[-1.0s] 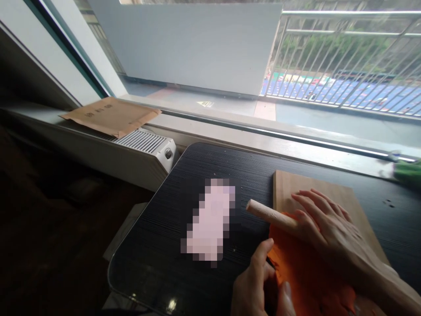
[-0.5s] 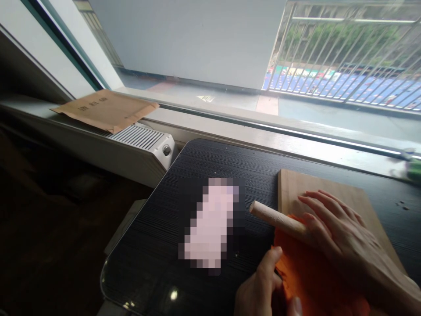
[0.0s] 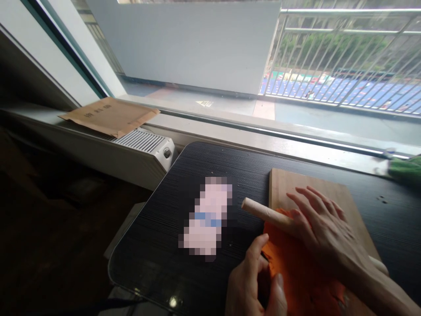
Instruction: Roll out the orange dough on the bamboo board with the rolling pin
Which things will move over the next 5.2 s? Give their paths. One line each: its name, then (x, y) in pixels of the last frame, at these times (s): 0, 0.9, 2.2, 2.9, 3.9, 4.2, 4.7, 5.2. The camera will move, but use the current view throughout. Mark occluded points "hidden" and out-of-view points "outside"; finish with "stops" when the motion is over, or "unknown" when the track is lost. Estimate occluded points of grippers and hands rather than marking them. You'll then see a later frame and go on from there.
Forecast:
wooden rolling pin: (312, 235) (310, 236) (307, 233) (306, 233) (307, 233) (305, 233) (305, 232) (304, 227)

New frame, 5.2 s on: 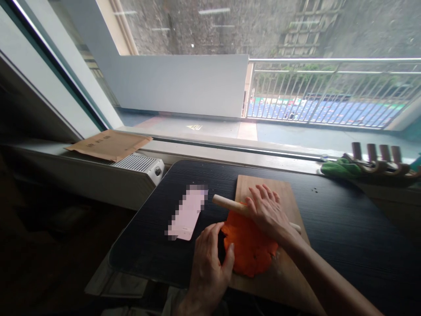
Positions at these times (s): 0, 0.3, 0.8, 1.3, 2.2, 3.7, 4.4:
wooden rolling pin: (257, 214) (257, 212) (256, 223) (257, 212) (255, 223) (256, 211) (255, 211)

